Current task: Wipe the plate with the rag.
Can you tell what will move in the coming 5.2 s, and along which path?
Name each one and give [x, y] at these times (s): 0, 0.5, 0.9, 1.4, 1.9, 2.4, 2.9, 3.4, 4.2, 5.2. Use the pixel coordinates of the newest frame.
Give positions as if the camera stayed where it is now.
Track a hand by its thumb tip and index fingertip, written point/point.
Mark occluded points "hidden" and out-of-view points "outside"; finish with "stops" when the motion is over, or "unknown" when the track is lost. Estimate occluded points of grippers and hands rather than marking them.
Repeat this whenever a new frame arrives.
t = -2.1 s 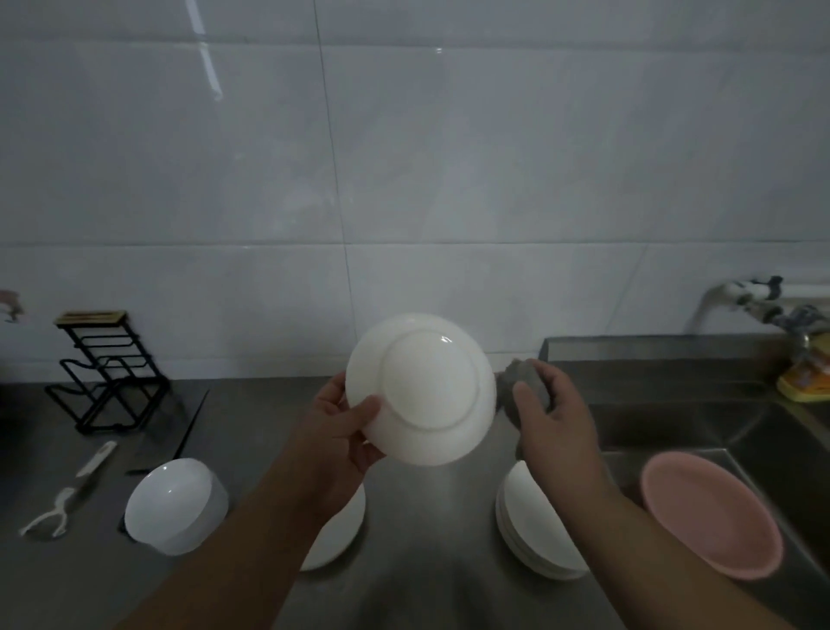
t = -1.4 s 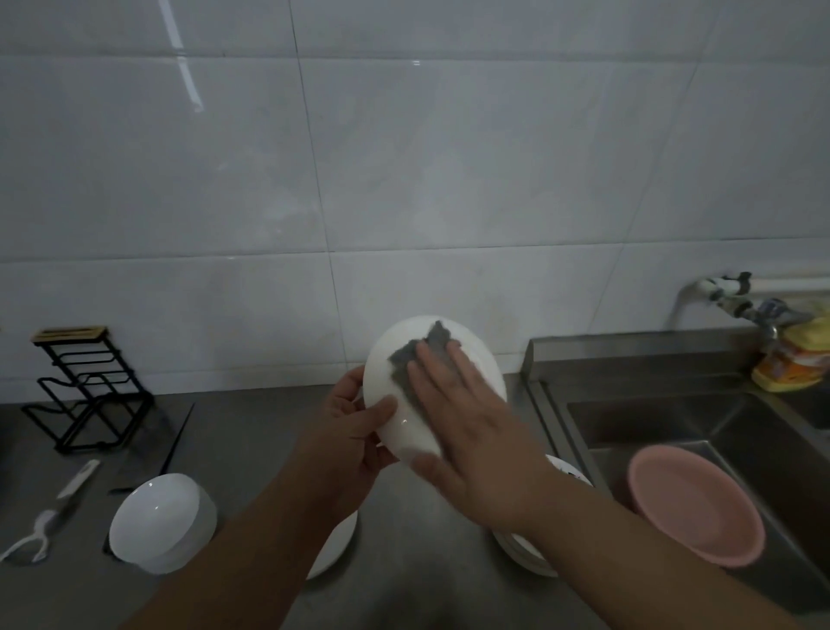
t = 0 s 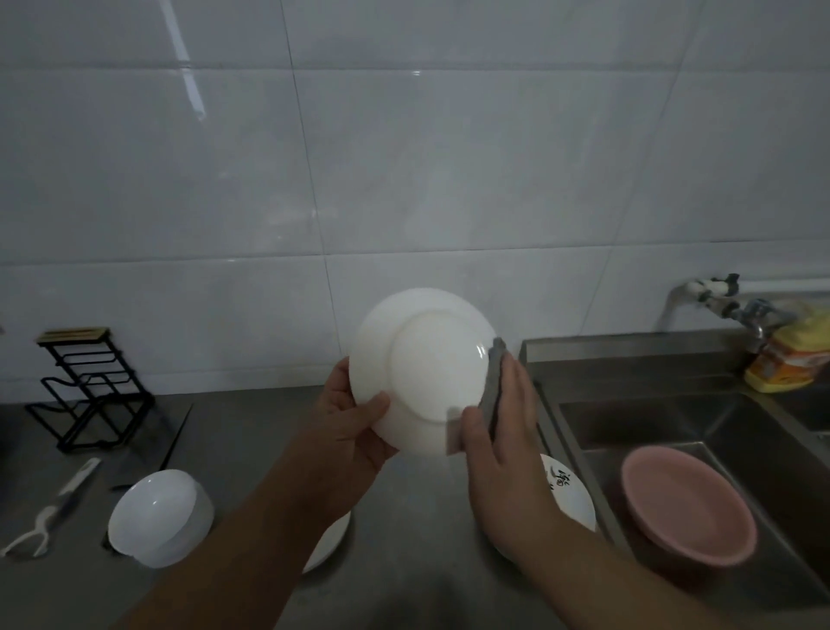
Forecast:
gray rag: [492, 387] [479, 406] [486, 400] [473, 396] [493, 374] [428, 408] [461, 395] [591, 578] [622, 513] [592, 499]
white plate with calligraphy: [427, 372] [416, 389] [426, 387] [420, 380] [428, 380] [404, 390] [424, 411] [501, 519] [559, 513] [542, 498]
left hand: [402, 394]/[386, 352] [369, 392]/[372, 355] [402, 405]/[384, 366] [376, 397]/[375, 362] [392, 402]/[390, 368] [380, 409]/[372, 375] [406, 430]/[403, 396] [449, 478]/[455, 483] [509, 510]/[510, 508] [501, 497]/[486, 486]
right hand: [466, 406]/[501, 348] [445, 442]/[493, 365] [457, 426]/[499, 360] [435, 456]/[490, 369] [480, 400]/[498, 347] [392, 500]/[429, 406] [447, 439]/[463, 383] [572, 500]/[573, 543] [620, 535]/[607, 499] [586, 511]/[589, 487]

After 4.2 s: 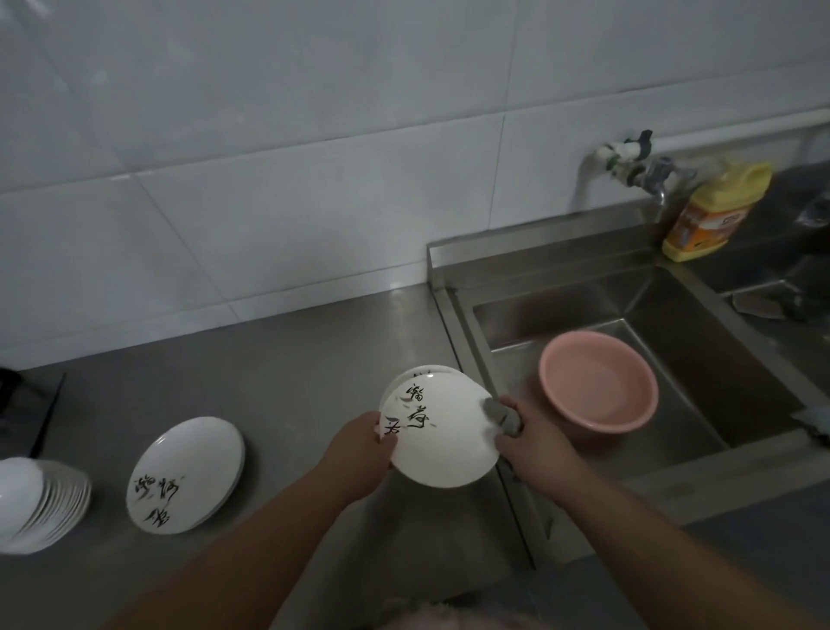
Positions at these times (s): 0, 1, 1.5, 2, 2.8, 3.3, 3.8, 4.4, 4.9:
gray rag: [503, 417] [485, 405] [425, 404] [261, 460] [243, 457] [352, 532] [383, 545] [322, 516] [317, 547]
white plate with calligraphy: [440, 429] [434, 413] stops
white plate with calligraphy: [185, 474] [185, 474] [185, 474] [185, 474] [187, 465] [289, 534] [323, 546] [317, 548] [324, 542]
left hand: [389, 435]/[393, 431] [391, 419]/[378, 410] [317, 430]/[308, 416] [140, 509]/[129, 491] [136, 496]/[125, 471] [240, 559]/[230, 535] [275, 577]/[264, 549] [283, 598]/[261, 540] [285, 602]/[262, 542]
right hand: [499, 440]/[490, 406] [476, 417]/[484, 392] [402, 411]/[424, 390] [229, 467]/[267, 453] [230, 469]/[241, 449] [337, 544]/[344, 525] [368, 555]/[380, 537] [280, 599]/[310, 524] outside/[292, 575]

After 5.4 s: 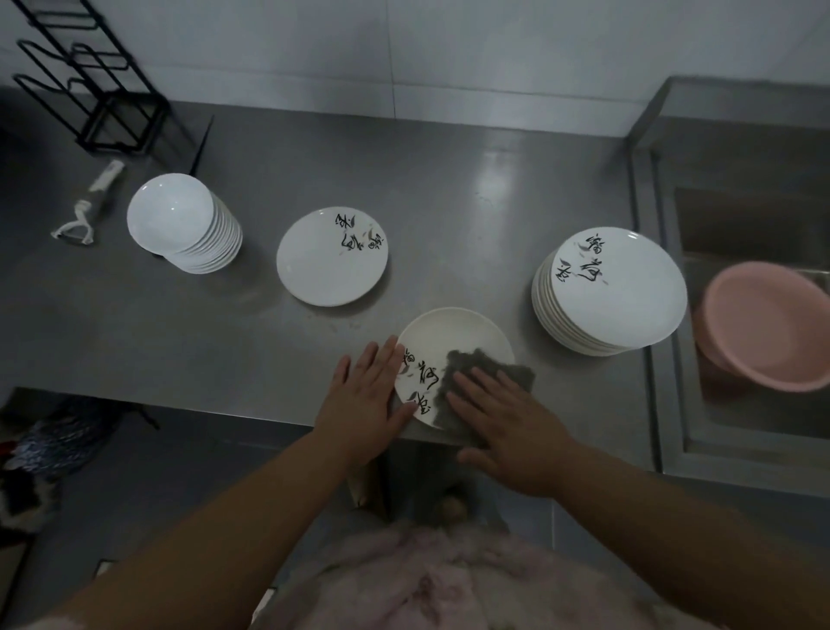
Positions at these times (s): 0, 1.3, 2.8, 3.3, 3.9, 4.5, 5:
gray rag: [480, 378] [491, 395] [476, 392] [480, 384] [484, 356] [484, 380] [502, 415]
white plate with calligraphy: [455, 368] [445, 362] [435, 382] [437, 377] [445, 365] [441, 361] [441, 359]
left hand: [413, 400]/[397, 344] [418, 417]/[408, 404] [431, 421]/[417, 375] [413, 436]/[406, 399] [403, 417]/[403, 390] [422, 418]/[419, 404] [407, 362]/[386, 341]
right hand: [455, 446]/[451, 390] [449, 438]/[470, 384] [467, 437]/[468, 387] [471, 418]/[480, 369] [469, 380]/[486, 342] [478, 426]/[470, 395] [493, 369]/[506, 373]

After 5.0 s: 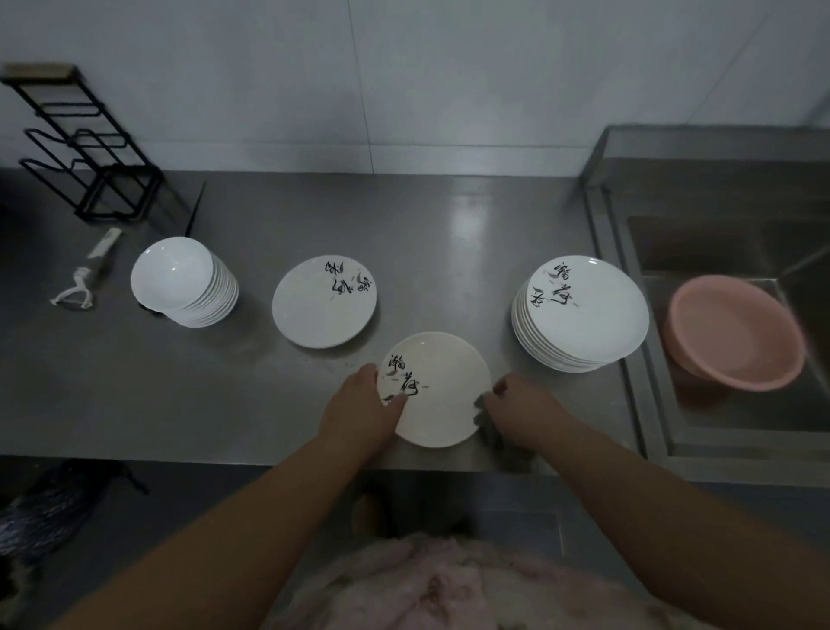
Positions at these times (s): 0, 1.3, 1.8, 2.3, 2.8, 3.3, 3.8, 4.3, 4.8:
gray rag: [497, 436] [389, 134] [299, 97] [266, 114] [310, 110] [371, 121] [352, 141] [404, 99] [370, 144]
white plate with calligraphy: [434, 388] [344, 175] [314, 135] [291, 132] [254, 121] [288, 118] [297, 126] [335, 138] [317, 146]
left hand: [403, 394]/[381, 376] [289, 174]/[296, 143] [259, 141]/[280, 106] [231, 131]/[250, 104] [203, 137]/[208, 93] [202, 113]/[264, 82] [231, 137]/[252, 105] [263, 111]/[310, 113] [270, 157]/[282, 126]
right hand: [484, 393]/[497, 396] [380, 138]/[422, 86] [211, 172]/[279, 73] [226, 204]/[265, 109] [283, 126]/[341, 48] [370, 140]/[390, 60] [316, 172]/[397, 98] [414, 94]/[417, 57] [355, 155]/[415, 93]

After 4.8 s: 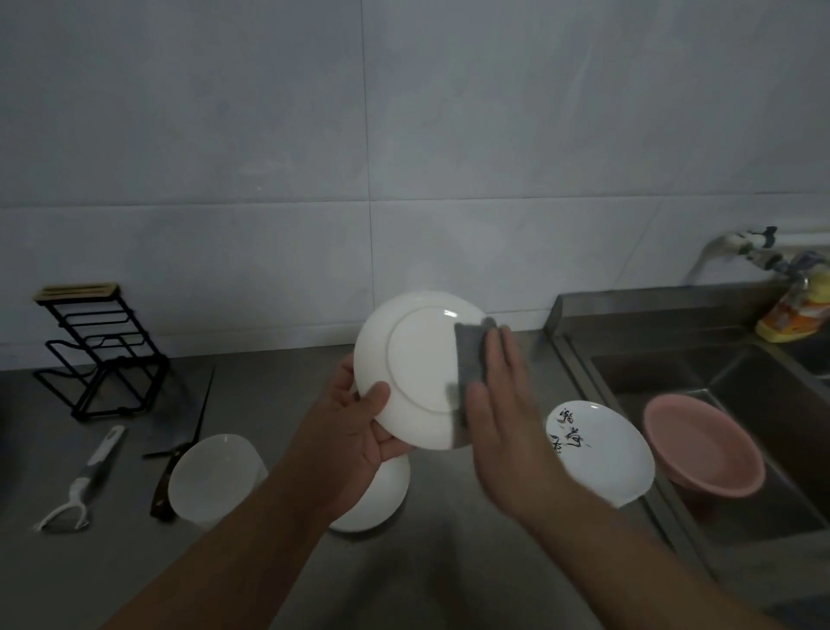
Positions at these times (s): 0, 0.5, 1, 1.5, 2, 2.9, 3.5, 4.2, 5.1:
gray rag: [472, 368] [495, 338] [475, 358] [533, 368] [683, 494] [677, 448] [652, 438] [603, 428] [408, 475]
white plate with calligraphy: [427, 370] [439, 365] [433, 355] [485, 365] [597, 438] [623, 451] [606, 442] stops
left hand: [391, 382]/[386, 352] [378, 349]/[405, 332] [417, 378]/[409, 342] [469, 392]/[458, 355] [537, 423]/[533, 421] [582, 459]/[558, 429] [565, 453]/[543, 419] [504, 454]/[482, 430] [320, 499]/[307, 485]
right hand: [475, 382]/[492, 328] [517, 334]/[497, 305] [451, 377]/[489, 336] [533, 369]/[542, 333] [658, 426]/[646, 456] [666, 460]/[663, 445] [645, 444]/[644, 435] [589, 431]/[589, 406] [401, 482]/[414, 469]

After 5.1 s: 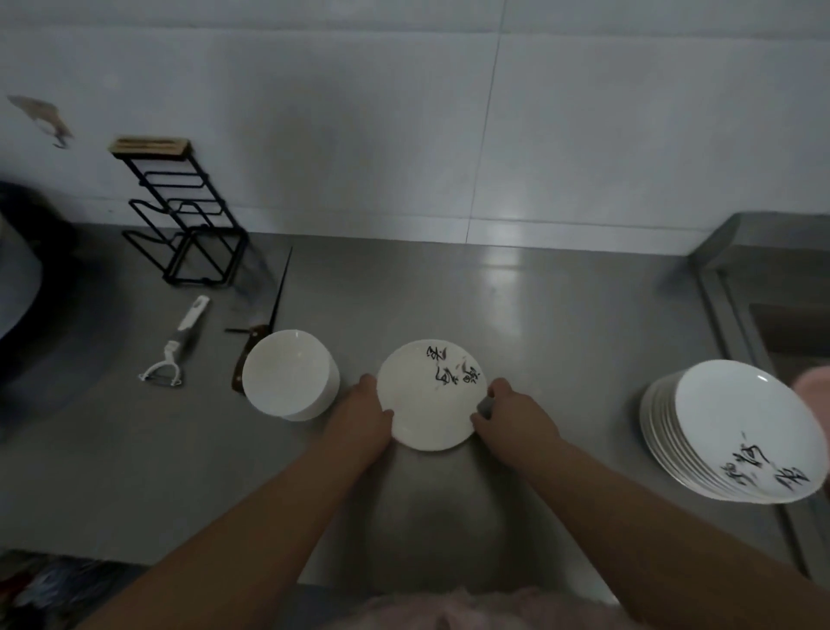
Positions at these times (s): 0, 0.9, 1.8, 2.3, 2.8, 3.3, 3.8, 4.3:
gray rag: [486, 407] [608, 525] [618, 528] [589, 488] [573, 476] [592, 492] [577, 463] [599, 477]
white plate with calligraphy: [432, 395] [528, 499] [558, 520] [555, 508] [560, 509] [553, 505] stops
left hand: [389, 410]/[376, 392] [483, 515]/[477, 477] [537, 573]/[504, 498] [531, 559]/[508, 485] stops
right hand: [477, 413]/[493, 401] [590, 531]/[600, 513] [606, 554]/[614, 494] [552, 552]/[568, 489] [547, 544]/[546, 474] [560, 565]/[566, 493] [568, 528]/[560, 464] [585, 534]/[588, 481]

